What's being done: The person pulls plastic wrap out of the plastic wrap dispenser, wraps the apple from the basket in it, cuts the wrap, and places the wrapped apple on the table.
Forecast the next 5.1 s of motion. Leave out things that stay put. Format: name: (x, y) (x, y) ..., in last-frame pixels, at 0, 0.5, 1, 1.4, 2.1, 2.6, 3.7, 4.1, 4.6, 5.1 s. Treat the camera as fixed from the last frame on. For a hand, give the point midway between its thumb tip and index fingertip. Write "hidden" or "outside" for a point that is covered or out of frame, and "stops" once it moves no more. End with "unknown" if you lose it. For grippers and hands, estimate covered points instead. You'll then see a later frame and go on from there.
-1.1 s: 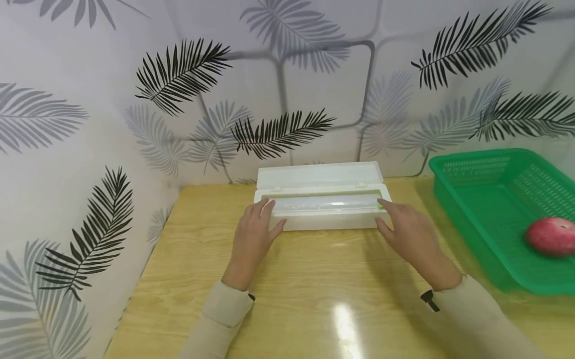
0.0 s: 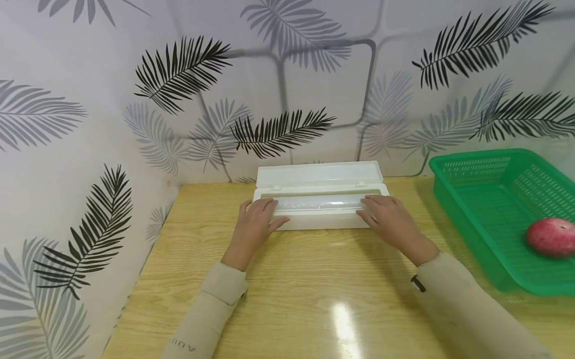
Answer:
left hand: (283, 209) (284, 207) (284, 203) (283, 203) (282, 199) (282, 198) (281, 195) (280, 192) (280, 188) (279, 186)
right hand: (356, 205) (354, 203) (356, 199) (355, 198) (355, 198) (356, 195) (354, 197) (354, 198) (349, 198) (342, 199)

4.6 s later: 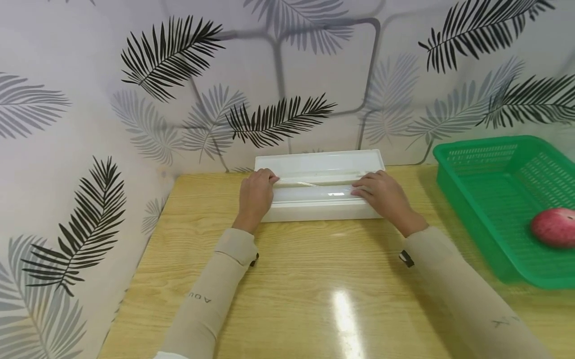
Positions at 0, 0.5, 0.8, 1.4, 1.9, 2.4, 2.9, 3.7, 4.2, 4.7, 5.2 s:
clear plastic wrap: (316, 190) (314, 188) (313, 186) (311, 186) (319, 186) (320, 187) (320, 185) (320, 181) (321, 178) (323, 175) (324, 172)
left hand: (278, 179) (277, 177) (277, 177) (275, 180) (271, 185) (267, 186) (266, 181) (263, 176) (259, 171) (257, 164) (253, 161)
right hand: (349, 189) (342, 191) (344, 184) (349, 183) (367, 184) (369, 183) (372, 177) (376, 171) (379, 165) (385, 157) (390, 152)

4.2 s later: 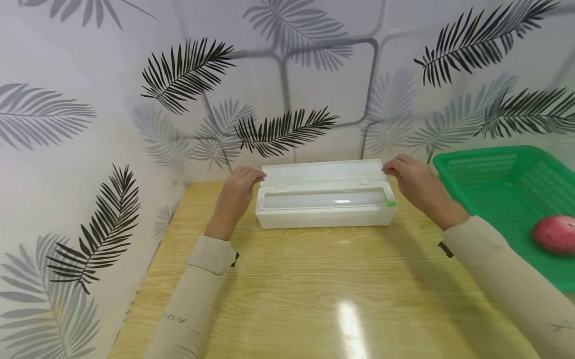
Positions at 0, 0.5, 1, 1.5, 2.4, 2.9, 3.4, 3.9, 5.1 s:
clear plastic wrap: (324, 184) (325, 181) (326, 178) (326, 175) (326, 173) (327, 170) (329, 174) (333, 183) (335, 237)
left hand: (266, 178) (263, 171) (260, 167) (256, 162) (248, 155) (245, 153) (236, 155) (226, 166) (230, 253)
right hand: (379, 172) (384, 164) (389, 159) (393, 151) (401, 144) (409, 141) (421, 149) (439, 158) (454, 249)

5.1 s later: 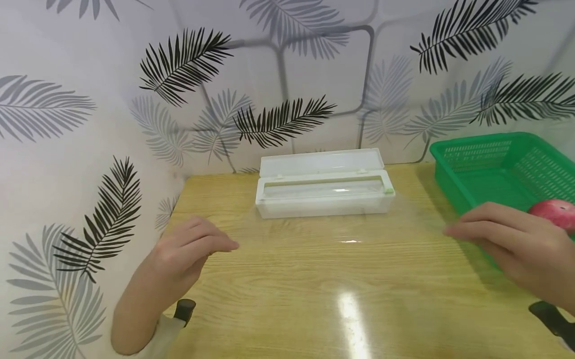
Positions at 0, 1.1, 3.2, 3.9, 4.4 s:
clear plastic wrap: (332, 219) (334, 235) (330, 251) (330, 261) (330, 262)
left hand: (231, 237) (247, 253) (273, 291) (279, 302) (275, 305)
right hand: (446, 229) (432, 256) (391, 293) (389, 310) (393, 308)

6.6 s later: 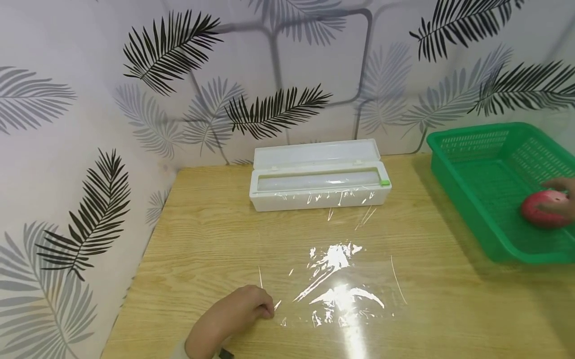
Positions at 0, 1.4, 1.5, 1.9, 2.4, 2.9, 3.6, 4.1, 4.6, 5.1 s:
red apple: hidden hidden hidden hidden (538, 210) (521, 184) (453, 197) (395, 237) (345, 242) (319, 246)

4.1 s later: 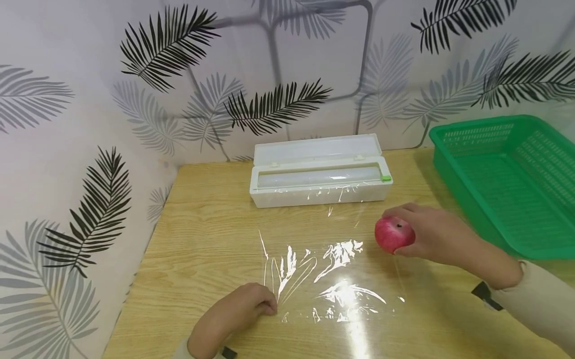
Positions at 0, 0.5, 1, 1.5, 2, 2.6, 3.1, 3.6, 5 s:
red apple: (395, 233) (345, 239) (319, 243) stops
clear plastic wrap: (328, 260) (328, 261) (327, 260) (326, 261) (325, 261) (326, 261) (326, 262) (325, 259) (324, 235)
left hand: (277, 302) (277, 302) (275, 304) (276, 303) (277, 303) (278, 303) (276, 302) (271, 296) (262, 259)
right hand: (383, 231) (338, 236) (314, 239) (311, 241) (325, 238) (375, 289) (388, 307) (387, 302) (389, 257)

